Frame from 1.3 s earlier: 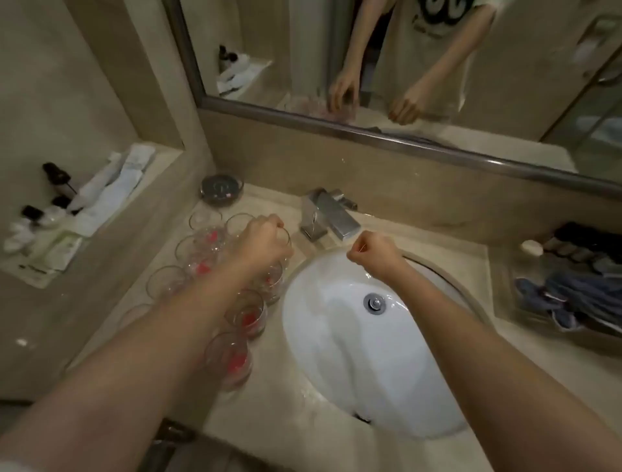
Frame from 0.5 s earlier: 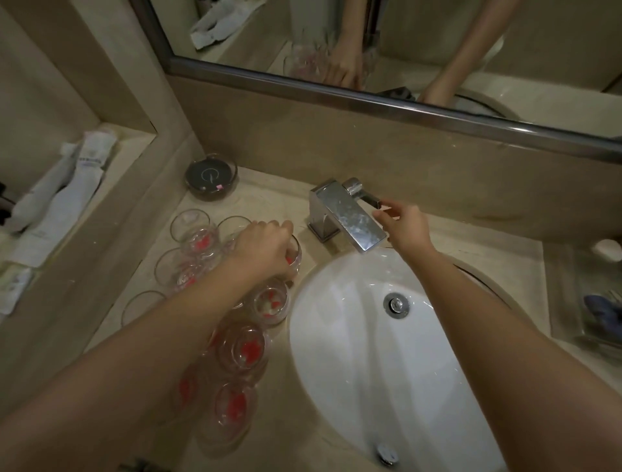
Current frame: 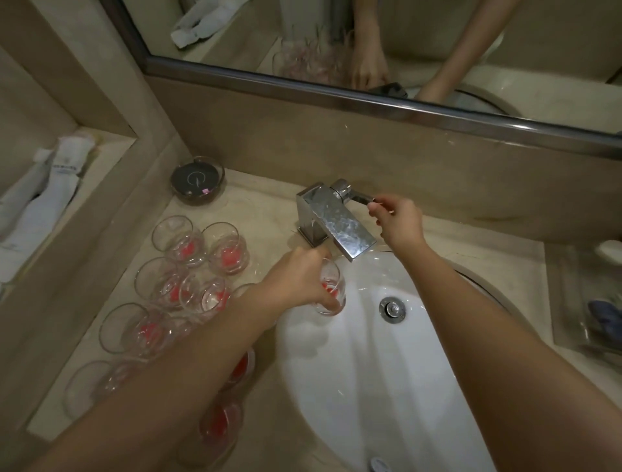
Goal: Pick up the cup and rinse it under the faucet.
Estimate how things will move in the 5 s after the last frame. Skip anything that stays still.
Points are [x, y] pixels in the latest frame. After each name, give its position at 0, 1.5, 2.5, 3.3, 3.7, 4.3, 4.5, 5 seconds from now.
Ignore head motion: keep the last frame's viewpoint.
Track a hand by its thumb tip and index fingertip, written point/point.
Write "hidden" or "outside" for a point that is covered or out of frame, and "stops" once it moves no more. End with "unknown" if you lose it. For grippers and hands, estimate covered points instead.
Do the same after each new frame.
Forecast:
clear glass cup: [328, 286] [374, 280] [378, 283] [373, 282] [370, 285] [367, 284] stops
left hand: [337, 305]/[329, 260] [365, 284]/[350, 262] [372, 305]/[382, 288] [374, 279]/[386, 274] [370, 282]/[381, 276] [366, 278]/[375, 271] stops
right hand: [372, 202]/[369, 200] [393, 275]/[368, 284] [388, 263]/[375, 269] [379, 277]/[376, 271] [377, 272]/[368, 278] [372, 295]/[375, 272] [381, 268]/[365, 286] [376, 281]/[371, 276]

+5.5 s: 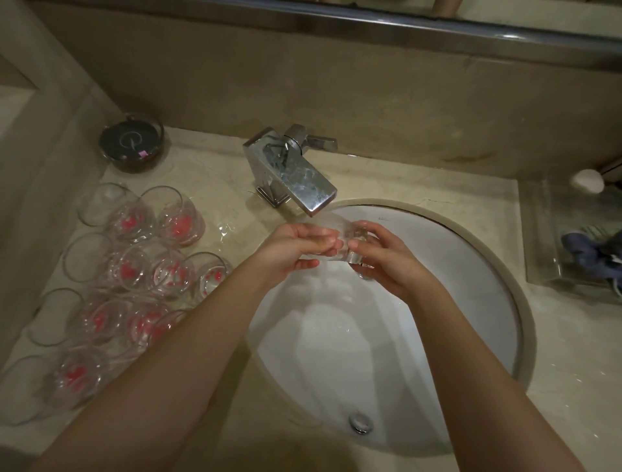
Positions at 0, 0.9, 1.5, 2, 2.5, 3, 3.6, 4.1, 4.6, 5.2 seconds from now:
left hand: [335, 240]/[338, 233] [344, 241]/[351, 243] [336, 213]/[336, 228] [340, 222]/[337, 235] [352, 215]/[320, 206] [331, 205]/[319, 215] [331, 210]/[332, 222] [333, 220]/[322, 220] [331, 226]/[325, 223] [344, 254]/[313, 223]
right hand: [348, 243]/[347, 227] [353, 219]/[333, 245] [342, 229]/[339, 227] [348, 228]/[342, 232] [357, 224]/[344, 237] [345, 208]/[329, 227] [334, 210]/[335, 231] [341, 207]/[326, 227] [334, 211]/[327, 229] [338, 151]/[344, 138]

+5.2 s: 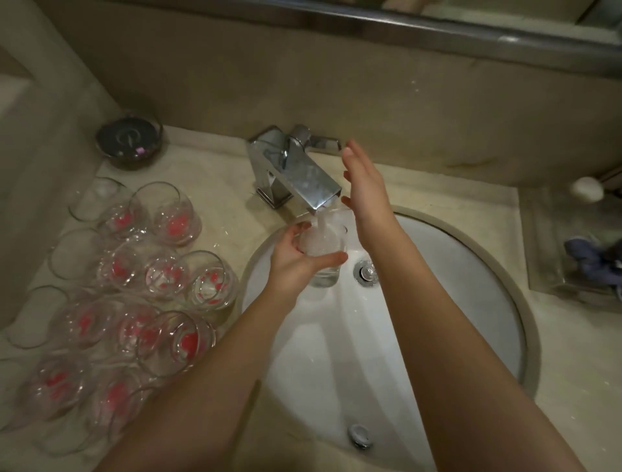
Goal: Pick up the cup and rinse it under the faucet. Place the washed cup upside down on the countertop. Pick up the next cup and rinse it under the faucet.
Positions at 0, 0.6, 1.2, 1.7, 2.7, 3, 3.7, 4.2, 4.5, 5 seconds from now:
clear glass cup: [323, 248] [315, 263] [325, 294] [349, 318] outside outside outside outside outside outside
left hand: [346, 257]/[314, 226] [340, 270]/[305, 234] [337, 273]/[328, 284] [372, 297]/[356, 312] outside outside outside outside [590, 358]/[605, 307] [196, 304]/[222, 246]
right hand: [343, 152]/[348, 140] [327, 162]/[336, 143] [339, 271]/[326, 290] [374, 296]/[363, 321] outside outside outside outside outside [296, 310]/[282, 250]

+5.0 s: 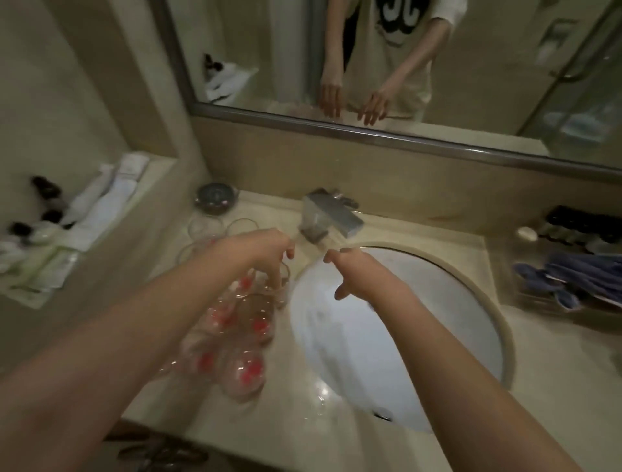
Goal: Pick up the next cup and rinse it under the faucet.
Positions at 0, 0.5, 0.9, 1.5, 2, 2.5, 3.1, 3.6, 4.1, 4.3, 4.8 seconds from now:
clear glass cup: [275, 280] [275, 280] [278, 282] [304, 282] [350, 271] [356, 286] [353, 281] [354, 274] [354, 271] [356, 276] [363, 267]
left hand: [275, 289]/[289, 257] [262, 296]/[266, 259] [278, 290]/[270, 265] [310, 295]/[306, 257] [361, 279]/[347, 251] [358, 275]/[350, 270] [353, 260]/[353, 264] [359, 255]/[356, 258] [357, 253]/[353, 258] [358, 256]/[351, 247] [372, 263]/[373, 270]
right hand: [340, 294]/[330, 258] [294, 300]/[285, 259] [286, 297]/[280, 255] [308, 297]/[309, 259] [361, 276]/[364, 253] [359, 207]/[357, 206] [358, 206]/[354, 204] [360, 203]/[355, 202] [374, 240]/[365, 251] [364, 267]/[338, 284] [372, 257]/[365, 262]

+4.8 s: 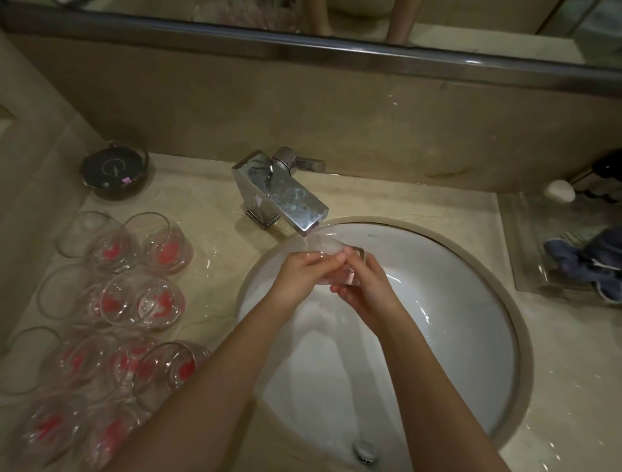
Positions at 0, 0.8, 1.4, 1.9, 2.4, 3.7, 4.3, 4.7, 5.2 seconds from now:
clear glass cup: [332, 261] [335, 255] [329, 256] [323, 260] [326, 259] [322, 258] [324, 253] [317, 257] [307, 264]
left hand: [342, 259]/[345, 266] [341, 252]/[349, 247] [327, 254]/[336, 248] [321, 259]/[330, 249] [320, 240]/[324, 250] [336, 236]/[317, 232] [345, 237]/[320, 229] [331, 238]/[314, 228] [308, 238]/[301, 235]
right hand: [343, 247]/[335, 251] [355, 234]/[337, 255] [335, 267]/[337, 243] [334, 241]/[324, 254] [335, 255]/[335, 242] [339, 247]/[318, 256] [348, 244]/[334, 255] [345, 240]/[324, 251] [319, 229]/[317, 247]

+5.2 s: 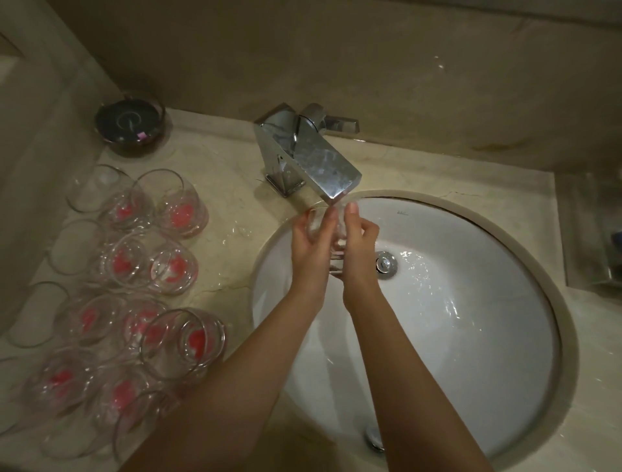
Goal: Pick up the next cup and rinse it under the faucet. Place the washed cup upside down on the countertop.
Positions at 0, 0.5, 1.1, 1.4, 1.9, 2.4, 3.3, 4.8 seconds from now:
clear glass cup: [329, 238] [327, 239] [337, 257] [337, 260] [340, 269] [342, 283] [509, 354] outside
left hand: [333, 209]/[325, 207] [337, 217]/[322, 211] [358, 247]/[330, 226] [363, 250]/[330, 227] [360, 257]/[331, 237] [350, 244]/[341, 263] [572, 390]/[536, 314] outside
right hand: [346, 200]/[342, 221] [335, 204]/[328, 228] [376, 183]/[364, 179] [360, 116]/[360, 109] [350, 136]/[353, 119] [350, 248]/[346, 255] [546, 357]/[548, 326] outside

